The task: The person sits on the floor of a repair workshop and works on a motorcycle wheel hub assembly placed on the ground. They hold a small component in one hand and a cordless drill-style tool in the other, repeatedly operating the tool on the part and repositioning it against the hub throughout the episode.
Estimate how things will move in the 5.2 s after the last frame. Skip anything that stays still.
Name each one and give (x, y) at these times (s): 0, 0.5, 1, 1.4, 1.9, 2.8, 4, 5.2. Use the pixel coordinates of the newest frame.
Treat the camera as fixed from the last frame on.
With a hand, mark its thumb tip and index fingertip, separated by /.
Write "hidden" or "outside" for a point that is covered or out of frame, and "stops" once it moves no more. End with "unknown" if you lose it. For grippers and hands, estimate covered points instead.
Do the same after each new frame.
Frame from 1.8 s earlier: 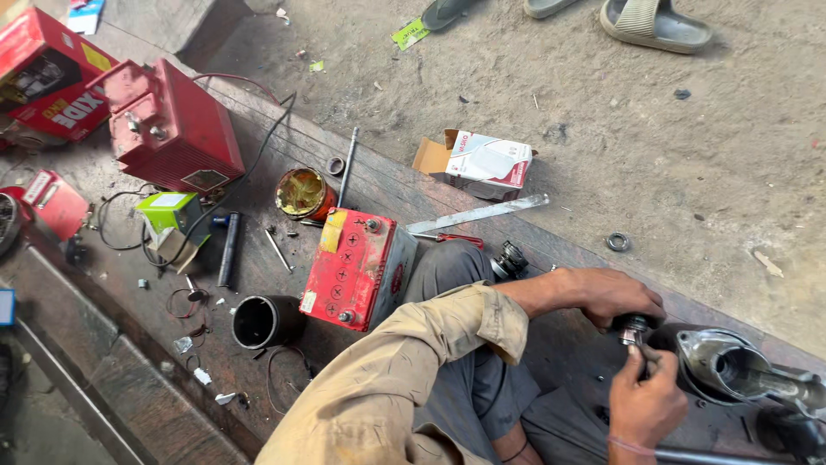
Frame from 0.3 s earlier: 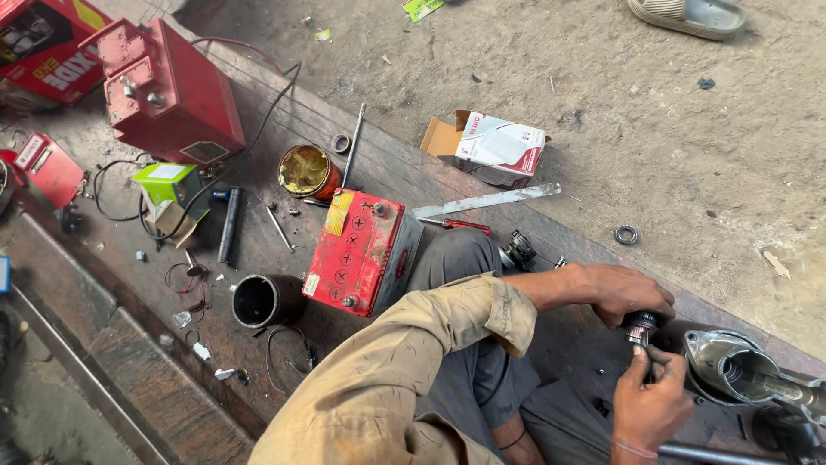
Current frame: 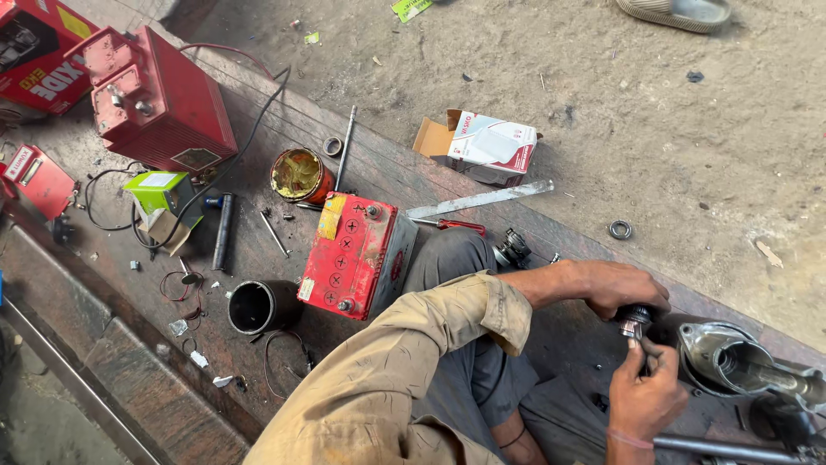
left hand: (615, 320)/(668, 320) (614, 323)/(670, 321) (616, 324)/(678, 324) (621, 327)/(678, 326) (628, 338)/(683, 339) (603, 322)/(649, 319) (603, 316)/(654, 318) (624, 332)/(702, 323)

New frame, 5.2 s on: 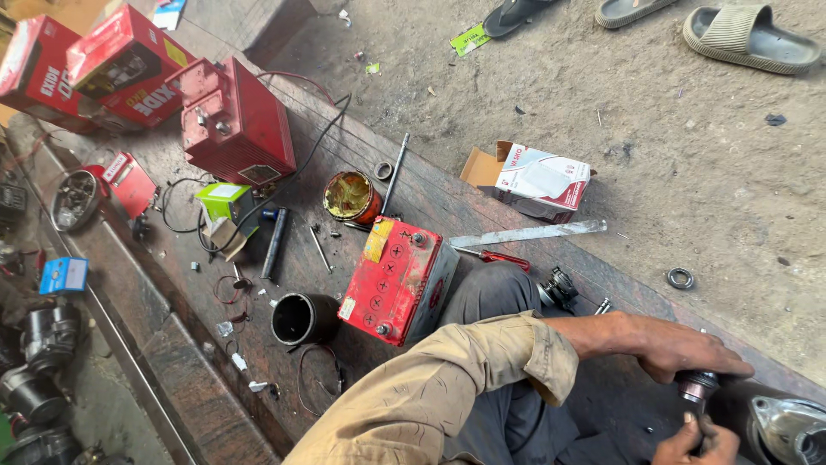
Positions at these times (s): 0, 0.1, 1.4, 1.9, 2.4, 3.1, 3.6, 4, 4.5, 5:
dark motor armature with copper commutator: (697, 382) (697, 389) (704, 390) (708, 391) (707, 394) (690, 390) (691, 394) (693, 399) stops
small black-handled metal tool: (698, 426) (688, 427) (718, 430) (722, 433) (723, 436) (724, 442) (708, 445) stops
left hand: (676, 386)/(771, 388) (680, 396)/(782, 389) (687, 396)/(781, 388) (683, 394)/(767, 391) (678, 387)/(760, 388) (654, 380)/(742, 377) (648, 385)/(743, 381) (653, 386)/(747, 383) (654, 391)/(744, 382) (658, 394)/(749, 384)
right hand: (691, 403)/(697, 410) (687, 397)/(695, 408) (710, 434)/(716, 431) (715, 430)/(722, 431) (715, 426)/(727, 423) (723, 433)/(734, 435) (703, 435)/(715, 436) (701, 434)/(713, 433) (697, 437)/(710, 437) (702, 436)/(710, 428)

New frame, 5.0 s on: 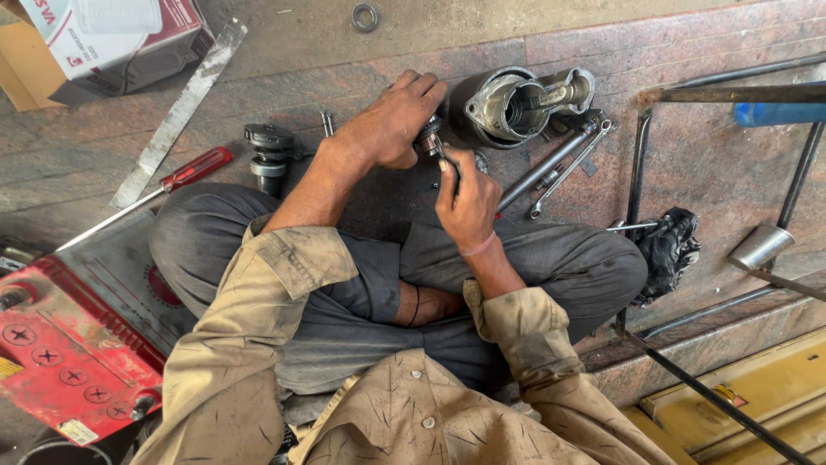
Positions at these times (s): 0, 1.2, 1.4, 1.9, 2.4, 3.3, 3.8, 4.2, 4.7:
small black-handled metal tool: (449, 167) (450, 167) (447, 165) (442, 159) (555, 131) (457, 167) (453, 166) stops
left hand: (406, 152)/(444, 87) (407, 145)/(442, 89) (407, 144)/(439, 91) (404, 139)/(435, 90) (402, 133)/(431, 85) (396, 145)/(434, 90) (397, 143)/(436, 90) (405, 146)/(442, 88) (404, 145)/(433, 90)
right hand: (445, 161)/(445, 151) (444, 161)/(445, 151) (443, 159)/(442, 147) (438, 154)/(438, 140) (550, 137)/(576, 104) (443, 166)/(452, 149) (439, 170)/(448, 146) stops

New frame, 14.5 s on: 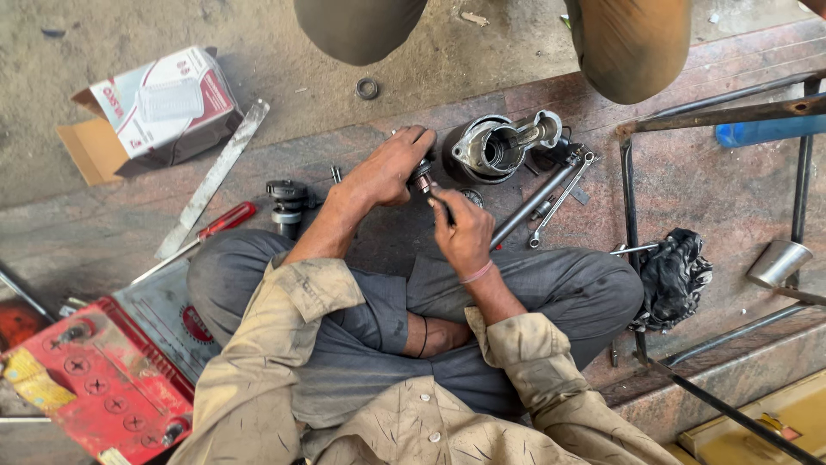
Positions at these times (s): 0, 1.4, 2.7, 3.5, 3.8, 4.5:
right hand: (433, 200)/(436, 189) (433, 205)/(438, 196) (438, 206)/(453, 182) (436, 203)/(443, 195) stops

